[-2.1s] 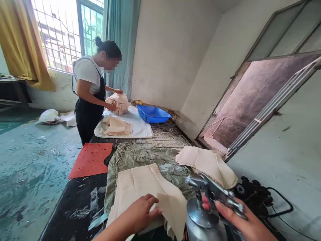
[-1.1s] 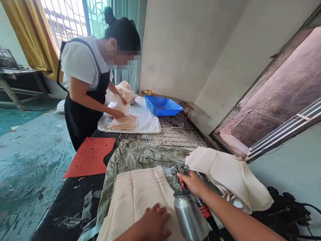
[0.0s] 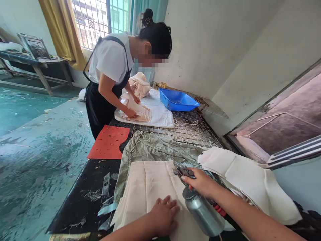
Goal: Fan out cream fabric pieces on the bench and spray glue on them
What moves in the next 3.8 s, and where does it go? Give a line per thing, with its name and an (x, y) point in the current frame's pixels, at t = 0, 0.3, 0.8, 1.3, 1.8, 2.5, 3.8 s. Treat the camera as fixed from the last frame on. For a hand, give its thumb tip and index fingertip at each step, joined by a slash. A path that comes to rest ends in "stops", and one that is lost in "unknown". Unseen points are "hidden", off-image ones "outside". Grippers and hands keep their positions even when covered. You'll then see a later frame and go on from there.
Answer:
metal glue spray gun: (199, 204) (214, 214) (185, 211) (181, 208) (214, 212) (176, 198) (210, 193)
fanned stack of cream fabric pieces: (150, 194) (159, 190) (145, 193) (142, 194) (161, 189) (152, 189) (160, 186)
left hand: (176, 227)/(181, 208) (176, 223)/(181, 207) (175, 227)/(180, 215) (175, 228)/(179, 214) (171, 224)/(179, 207) (174, 226)/(178, 213) (172, 226)/(179, 207)
right hand: (182, 177)/(182, 180) (194, 182)/(195, 186) (167, 191)/(167, 192) (161, 192)/(162, 192) (193, 184)/(190, 182) (160, 182)/(161, 183) (191, 167)/(189, 168)

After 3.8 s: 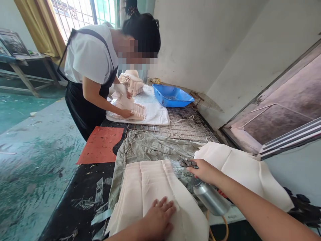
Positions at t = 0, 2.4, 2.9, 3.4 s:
metal glue spray gun: (207, 193) hidden (96, 148) (98, 147)
fanned stack of cream fabric pieces: (153, 195) outside outside (144, 215)

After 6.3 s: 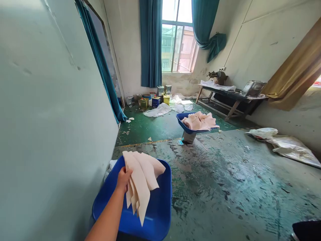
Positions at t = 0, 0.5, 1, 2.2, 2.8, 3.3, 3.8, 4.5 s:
fanned stack of cream fabric pieces: (142, 177) (127, 185) hidden hidden hidden hidden hidden hidden
left hand: (132, 170)/(131, 170) (142, 226)/(139, 221) unknown

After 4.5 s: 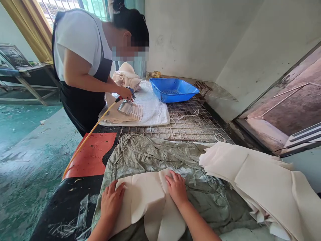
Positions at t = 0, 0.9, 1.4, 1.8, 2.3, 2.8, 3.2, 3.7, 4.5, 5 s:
cream fabric piece: (146, 199) (143, 209) (138, 223) hidden hidden hidden hidden hidden hidden hidden
cream fabric piece: (263, 184) (269, 177) (220, 233) (184, 239) (149, 213) (148, 203) (149, 201) (146, 199) (154, 200) (156, 192)
right hand: (170, 180)/(165, 176) (245, 159)/(239, 157) outside outside (192, 184)/(190, 178) unknown

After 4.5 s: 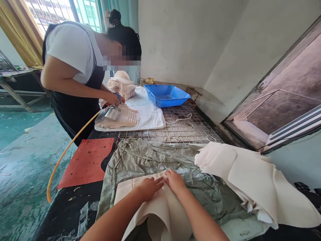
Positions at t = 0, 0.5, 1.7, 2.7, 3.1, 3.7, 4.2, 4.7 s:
cream fabric piece: (154, 202) (156, 194) (189, 230) hidden hidden hidden hidden hidden
cream fabric piece: (251, 175) (251, 175) (229, 199) (150, 201) (150, 205) (153, 208) (151, 208) (148, 204)
left hand: (152, 191)/(160, 186) (155, 184)/(163, 181) (216, 184)/(218, 188) (121, 202)/(119, 191) (122, 205)/(125, 196) (136, 210)/(141, 200) (123, 194)/(124, 191) (124, 189)/(129, 187)
right hand: (167, 179)/(165, 176) (175, 168)/(173, 167) (274, 216)/(264, 211) (171, 186)/(167, 176) (172, 190)/(168, 188) (166, 182)/(163, 178) (169, 180)/(170, 182) (168, 181)/(166, 179)

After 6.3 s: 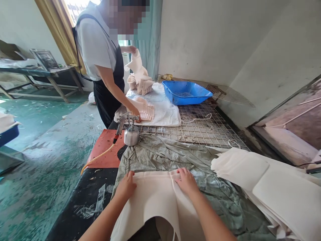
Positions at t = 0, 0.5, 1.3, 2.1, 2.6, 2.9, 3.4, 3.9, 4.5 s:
cream fabric piece: (158, 197) (160, 197) (161, 201) (201, 181) (201, 181) (201, 181) (201, 181) hidden hidden
cream fabric piece: (281, 189) (281, 189) (281, 189) outside outside outside hidden (162, 219) (158, 208)
left hand: (131, 184)/(134, 175) (141, 185)/(145, 184) (146, 201)/(146, 188) unknown
right hand: (178, 179)/(176, 175) (179, 188)/(173, 179) (182, 177)/(183, 177) (308, 184)/(303, 174) (316, 183)/(300, 179) outside unknown

